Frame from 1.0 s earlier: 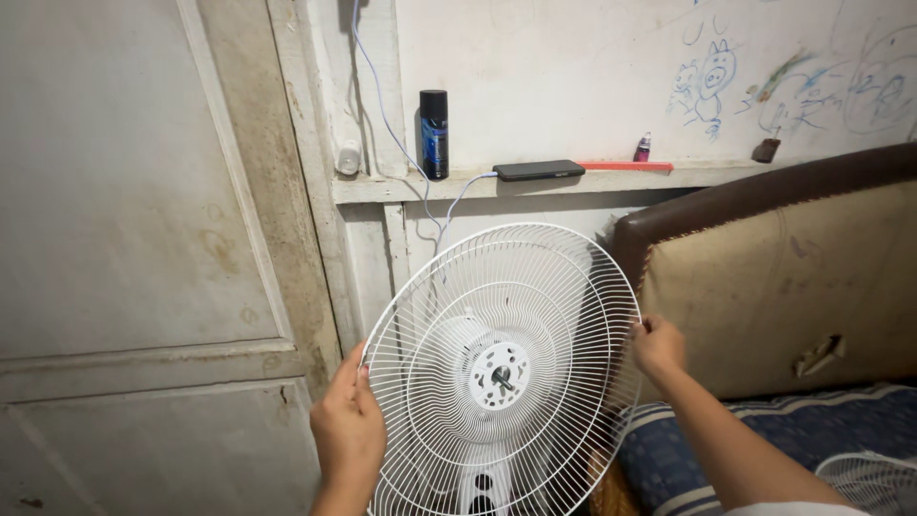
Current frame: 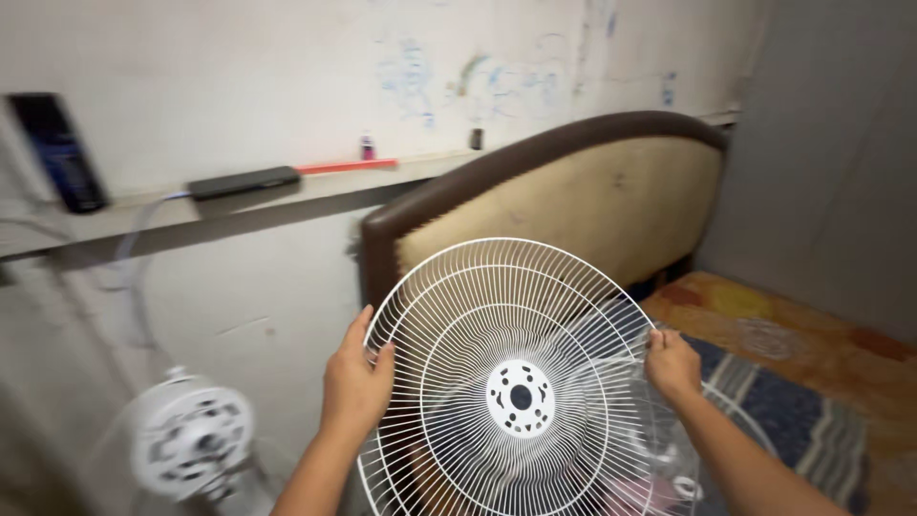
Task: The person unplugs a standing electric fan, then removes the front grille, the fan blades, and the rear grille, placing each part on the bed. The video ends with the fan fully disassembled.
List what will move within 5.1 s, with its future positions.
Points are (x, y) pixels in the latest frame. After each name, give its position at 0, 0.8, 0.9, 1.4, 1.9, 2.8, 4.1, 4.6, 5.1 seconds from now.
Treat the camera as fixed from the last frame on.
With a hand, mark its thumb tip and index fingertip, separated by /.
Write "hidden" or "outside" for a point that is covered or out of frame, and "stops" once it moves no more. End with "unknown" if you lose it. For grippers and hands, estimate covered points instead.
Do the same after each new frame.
white wire rear fan grille: (520, 397) (663, 407) (656, 410) (646, 420) (645, 412) stops
screwdriver with stars-and-stripes handle: hidden (572, 458) (572, 458) (572, 458) (572, 458) (556, 458) (323, 421) (225, 441) (199, 434)
left hand: (386, 348)/(366, 313) (557, 370)/(551, 355) (556, 373)/(550, 358) (557, 378)/(553, 359) (536, 389)/(527, 371) (423, 444)/(409, 432) (271, 416)/(271, 395) (160, 401)/(171, 384) (177, 401)/(191, 388)
right hand: (654, 329)/(652, 340) (788, 409)/(794, 426) (778, 420)/(784, 437) (753, 455)/(759, 471) (662, 430)/(660, 431) (555, 467)/(558, 458) (338, 404)/(328, 381) (253, 462)/(252, 430) (234, 442)/(239, 423)

